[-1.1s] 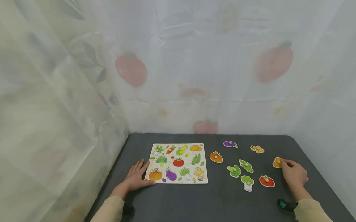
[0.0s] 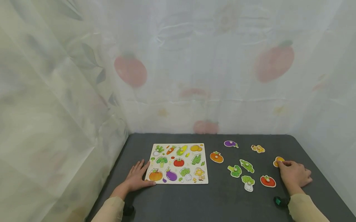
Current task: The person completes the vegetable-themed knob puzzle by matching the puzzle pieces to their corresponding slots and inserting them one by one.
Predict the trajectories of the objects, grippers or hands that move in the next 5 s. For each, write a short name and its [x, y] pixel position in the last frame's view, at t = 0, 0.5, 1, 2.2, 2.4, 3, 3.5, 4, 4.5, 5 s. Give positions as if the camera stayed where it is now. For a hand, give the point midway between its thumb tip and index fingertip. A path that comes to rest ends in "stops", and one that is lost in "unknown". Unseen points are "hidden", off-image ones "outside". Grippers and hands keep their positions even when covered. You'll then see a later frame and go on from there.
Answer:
yellow-orange potato puzzle piece: [279, 162] [275, 161] [273, 162] [272, 162] [272, 159] [248, 149] [227, 146] [210, 145] [202, 145] [200, 146]
right hand: [282, 164] [278, 162] [275, 164] [275, 164] [275, 161] [248, 149] [226, 147] [208, 145] [200, 146] [198, 146]

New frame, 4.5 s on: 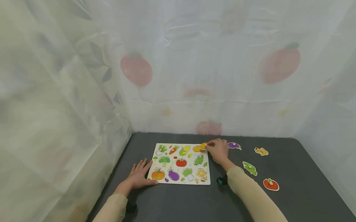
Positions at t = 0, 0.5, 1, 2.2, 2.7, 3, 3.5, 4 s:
yellow-orange potato puzzle piece: [205, 146] [203, 147] [199, 148] stops
right hand: [203, 146] [201, 147] [198, 148] stops

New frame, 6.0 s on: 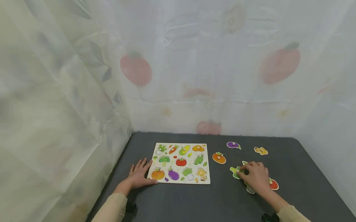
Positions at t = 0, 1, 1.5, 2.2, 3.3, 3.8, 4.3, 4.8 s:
green broccoli puzzle piece: [237, 172] [236, 172] [236, 172] [233, 171] [232, 173] [232, 173] [227, 165] [205, 158]
right hand: [236, 174] [235, 174] [235, 173] [230, 173] [230, 174] [230, 174] [225, 167] [201, 159]

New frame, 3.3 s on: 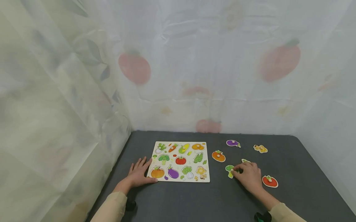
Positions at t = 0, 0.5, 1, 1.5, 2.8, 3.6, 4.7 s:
green broccoli puzzle piece: [231, 171] [231, 171] [226, 164] [204, 156] [171, 158] [164, 158] [163, 159]
right hand: [230, 172] [230, 172] [225, 165] [201, 157] [169, 158] [162, 159] [159, 159]

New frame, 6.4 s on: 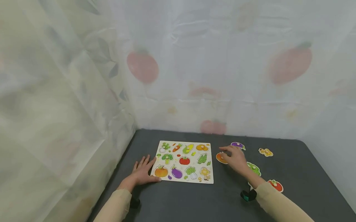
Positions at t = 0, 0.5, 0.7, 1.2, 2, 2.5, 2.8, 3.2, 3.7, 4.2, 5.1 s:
red tomato puzzle piece: [276, 186] [276, 186] [276, 186] [276, 186] [275, 185] [275, 186] [275, 186] [275, 186] [275, 186] [267, 175] [208, 160]
right hand: [217, 152] [248, 162] [257, 169] [267, 184] [272, 186] [272, 186] [272, 186] [272, 186] [271, 186] [264, 177] [205, 161]

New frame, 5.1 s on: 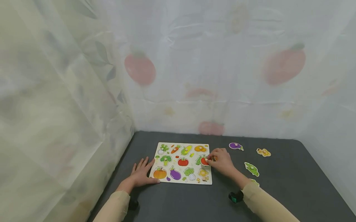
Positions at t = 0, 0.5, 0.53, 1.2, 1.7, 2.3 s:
red tomato puzzle piece: [206, 161] [191, 162] [190, 163] [184, 162] stops
right hand: [203, 162] [188, 163] [187, 163] [181, 162] stops

